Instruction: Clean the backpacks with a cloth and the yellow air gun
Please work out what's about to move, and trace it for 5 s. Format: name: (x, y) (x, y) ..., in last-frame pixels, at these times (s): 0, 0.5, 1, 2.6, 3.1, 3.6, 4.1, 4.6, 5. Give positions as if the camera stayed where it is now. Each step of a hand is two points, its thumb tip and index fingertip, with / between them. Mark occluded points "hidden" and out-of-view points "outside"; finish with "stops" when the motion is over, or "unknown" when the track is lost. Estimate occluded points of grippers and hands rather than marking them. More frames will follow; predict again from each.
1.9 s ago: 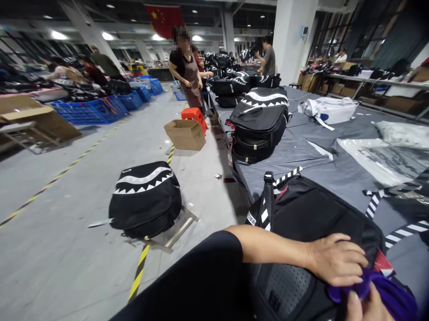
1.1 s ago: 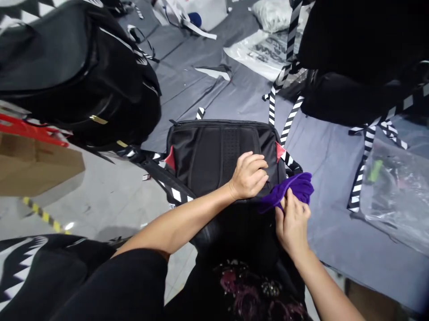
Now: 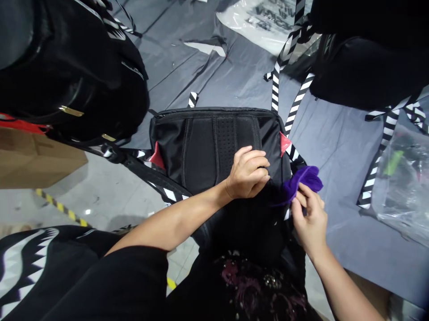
black backpack with striped straps: (221, 174) (217, 173) (216, 168) outside outside (269, 291) (293, 288) (293, 259) (292, 249)
purple cloth: (300, 184) (289, 168) hidden hidden hidden hidden (356, 233) (342, 210) (344, 200)
left hand: (267, 177)/(265, 178) (266, 177)/(265, 176) (266, 178)/(265, 176) outside outside (295, 239)/(348, 186) (288, 210)/(353, 175) (294, 200)/(350, 170) (300, 192)/(345, 162)
right hand: (293, 197)/(296, 182) (274, 185)/(278, 169) unknown

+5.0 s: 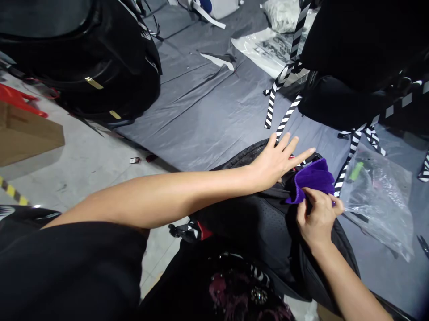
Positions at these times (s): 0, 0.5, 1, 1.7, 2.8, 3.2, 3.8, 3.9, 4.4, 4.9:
black backpack with striped straps: (271, 218) (274, 216) (268, 213) (264, 212) (269, 209) (267, 203) (260, 194) (257, 195) (258, 202) (266, 212)
purple cloth: (313, 181) (318, 181) (315, 179) (300, 170) (305, 175) (307, 172) (310, 175) (310, 175) (309, 178) (337, 187)
left hand: (282, 175)/(314, 150) (285, 169)/(308, 147) (281, 178)/(318, 156) (288, 165)/(308, 148) (289, 168)/(310, 150) (289, 171)/(311, 150) (290, 172)/(311, 151) (290, 172)/(310, 151) (290, 175)/(309, 150) (285, 171)/(308, 147)
right hand: (304, 200)/(304, 189) (313, 201)/(315, 191) (309, 199)/(309, 190) (284, 191)/(279, 184) (283, 201)/(279, 188) (282, 202)/(279, 189) (284, 202)/(281, 190) (284, 201)/(279, 189) (285, 197)/(279, 186) (363, 187)/(354, 191)

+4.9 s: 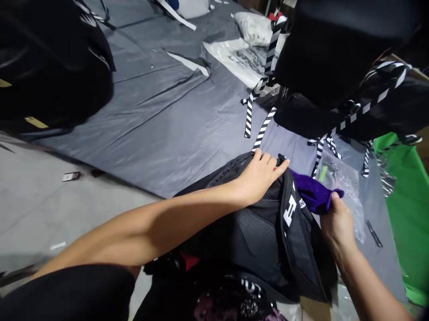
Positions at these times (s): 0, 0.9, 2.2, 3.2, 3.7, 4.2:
black backpack with striped straps: (255, 227) (239, 216) (249, 243) (242, 232) (247, 230) (251, 223)
purple cloth: (314, 193) (291, 196) (285, 204) (277, 190) (281, 191) (283, 190)
left hand: (269, 183)/(289, 159) (270, 180)/(293, 162) (233, 182)/(247, 149) (235, 176)/(248, 148) (233, 180)/(251, 147) (235, 177)/(254, 148)
right hand: (333, 193)/(327, 196) (268, 209)/(263, 201) (259, 219)/(256, 209) (250, 210)/(248, 195) stops

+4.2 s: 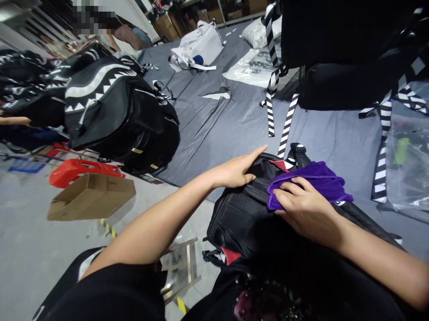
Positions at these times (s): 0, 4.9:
black backpack with striped straps: (278, 223) (297, 244)
purple cloth: (312, 184) (337, 158)
right hand: (277, 208)/(273, 197) (342, 273)/(338, 259)

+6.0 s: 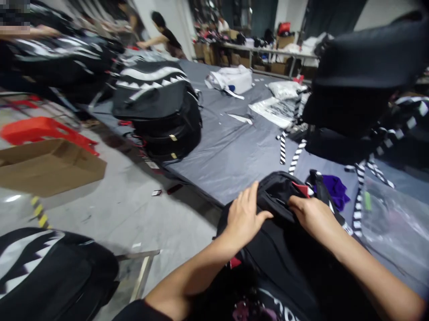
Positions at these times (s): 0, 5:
black backpack with striped straps: (285, 241) (267, 198)
left hand: (271, 214)/(258, 183) (229, 207)/(214, 187)
right hand: (296, 208)/(292, 214) (287, 212)/(285, 204)

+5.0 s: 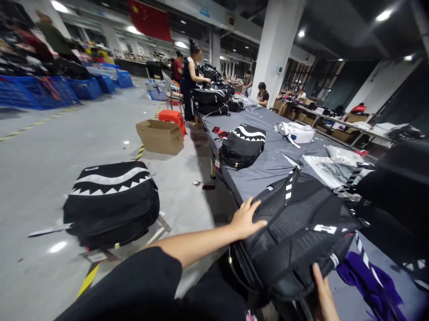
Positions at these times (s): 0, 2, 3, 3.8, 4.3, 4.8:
black backpack with striped straps: (295, 239) (289, 254) (292, 238) (291, 239) (306, 244) (303, 249)
purple cloth: (367, 282) (367, 282) (383, 281) hidden hidden (382, 284)
left hand: (269, 221)/(262, 199) (341, 256)/(331, 240) (330, 249)/(328, 239) (331, 239)/(325, 237) (357, 274)/(342, 265) (353, 303)/(346, 272)
right hand: (318, 261)/(314, 255) (319, 299)/(319, 293) (399, 296)/(395, 298) unknown

